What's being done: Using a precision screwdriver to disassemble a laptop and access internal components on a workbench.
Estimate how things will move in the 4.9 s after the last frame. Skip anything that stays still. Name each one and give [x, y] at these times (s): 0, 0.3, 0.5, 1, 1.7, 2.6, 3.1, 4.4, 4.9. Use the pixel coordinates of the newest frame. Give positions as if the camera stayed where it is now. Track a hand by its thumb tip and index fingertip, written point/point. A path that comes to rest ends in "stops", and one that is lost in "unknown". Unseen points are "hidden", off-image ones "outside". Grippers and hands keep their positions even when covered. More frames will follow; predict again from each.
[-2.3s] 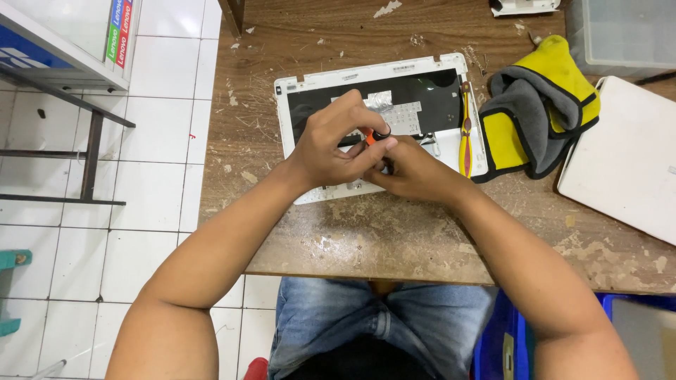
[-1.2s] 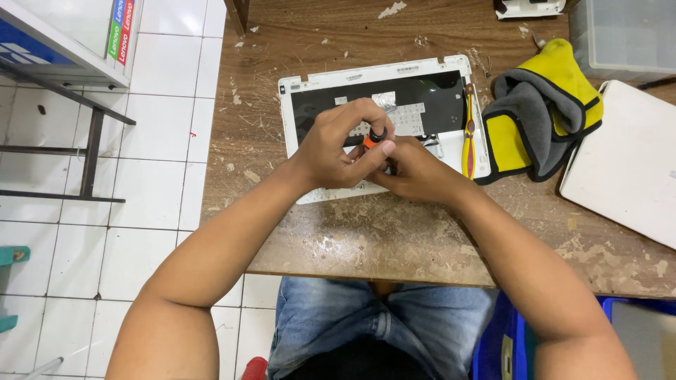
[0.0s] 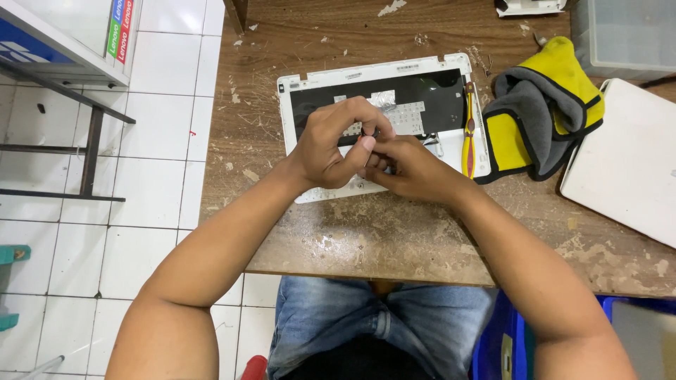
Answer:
left hand: [374, 135]/[374, 136] [395, 136]/[387, 132] [399, 138]/[390, 133] [393, 135]/[396, 131] [386, 141]/[382, 135] [383, 137]/[384, 135] [391, 136]/[372, 135] [390, 139]/[382, 138] [390, 139]/[382, 139]

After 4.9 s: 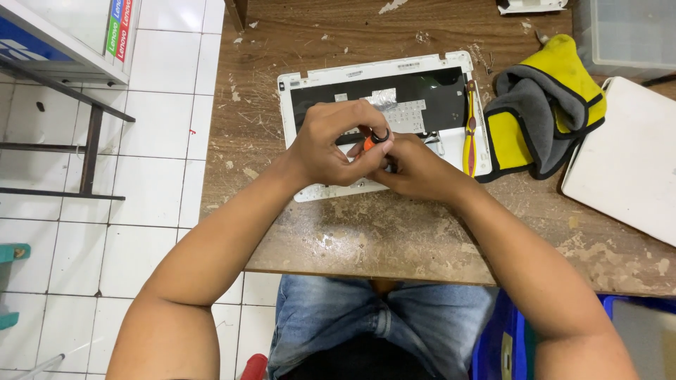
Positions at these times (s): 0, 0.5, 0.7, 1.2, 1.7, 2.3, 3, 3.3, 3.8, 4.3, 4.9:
left hand: [392, 137]/[384, 138] [394, 138]/[403, 131] [393, 135]/[387, 130] [397, 136]/[389, 129] [390, 136]/[395, 131] [397, 137]/[391, 130] [399, 139]/[391, 131] [398, 137]/[399, 127] [395, 133]/[407, 124] [395, 140]/[396, 126] [393, 140]/[400, 130]

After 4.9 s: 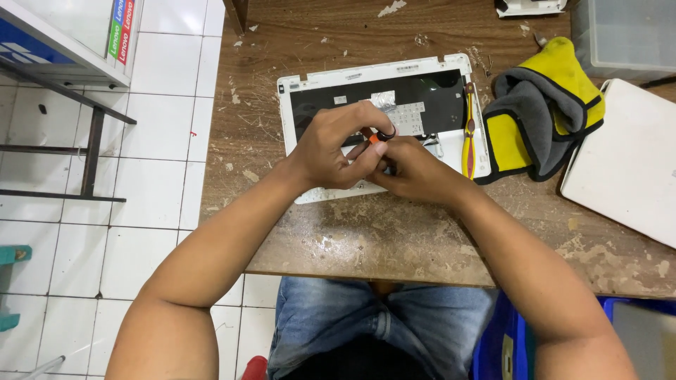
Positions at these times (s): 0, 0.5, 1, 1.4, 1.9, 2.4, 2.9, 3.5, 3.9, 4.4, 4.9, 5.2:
left hand: [391, 142]/[398, 132] [401, 140]/[393, 131] [392, 139]/[404, 132] [396, 144]/[390, 132] [396, 142]/[388, 132] [396, 141]/[392, 131] [396, 142]/[389, 129] [397, 143]/[389, 129] [396, 141]/[389, 129] [392, 137]/[386, 126] [393, 138]/[381, 128] [387, 132]/[393, 127]

